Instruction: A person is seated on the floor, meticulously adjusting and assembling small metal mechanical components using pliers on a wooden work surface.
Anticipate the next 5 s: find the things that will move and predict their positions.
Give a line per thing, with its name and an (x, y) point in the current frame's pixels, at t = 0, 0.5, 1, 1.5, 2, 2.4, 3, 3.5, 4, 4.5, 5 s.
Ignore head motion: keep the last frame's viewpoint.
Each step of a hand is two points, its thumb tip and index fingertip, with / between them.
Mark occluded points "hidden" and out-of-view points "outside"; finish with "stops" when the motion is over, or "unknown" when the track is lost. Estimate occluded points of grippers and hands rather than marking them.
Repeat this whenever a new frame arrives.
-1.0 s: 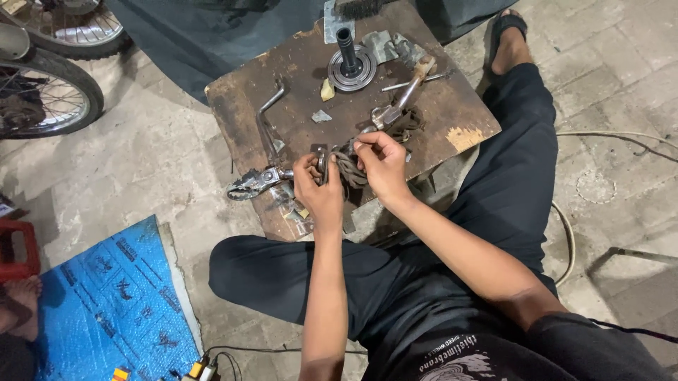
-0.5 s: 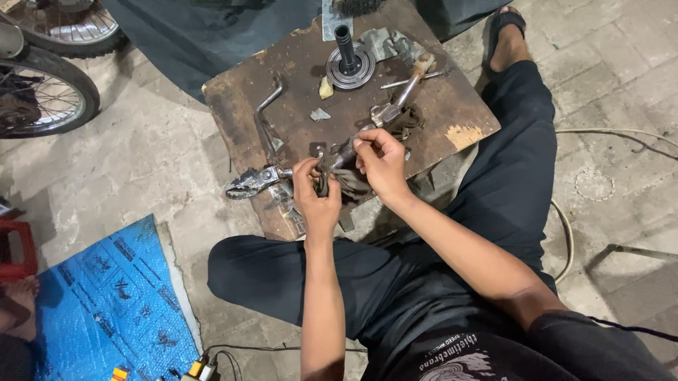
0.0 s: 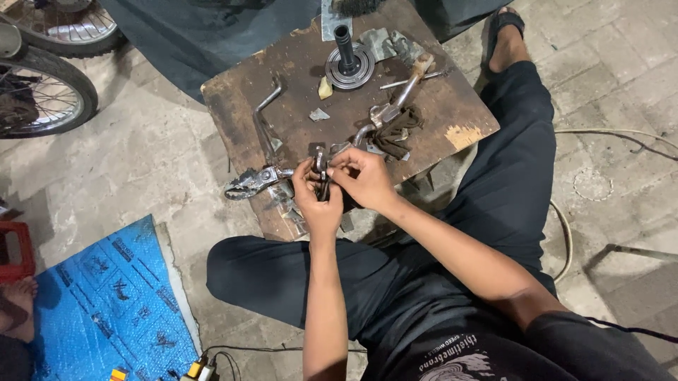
left hand: (335, 181)/(311, 161) (334, 178)/(314, 160) (332, 185)/(314, 159) (330, 175)/(318, 167) (322, 174)/(322, 171) (322, 175)/(321, 171) (327, 180)/(325, 171) (325, 181)/(327, 176) (325, 179)/(324, 174) (325, 179)/(315, 167) (327, 181)/(316, 163)

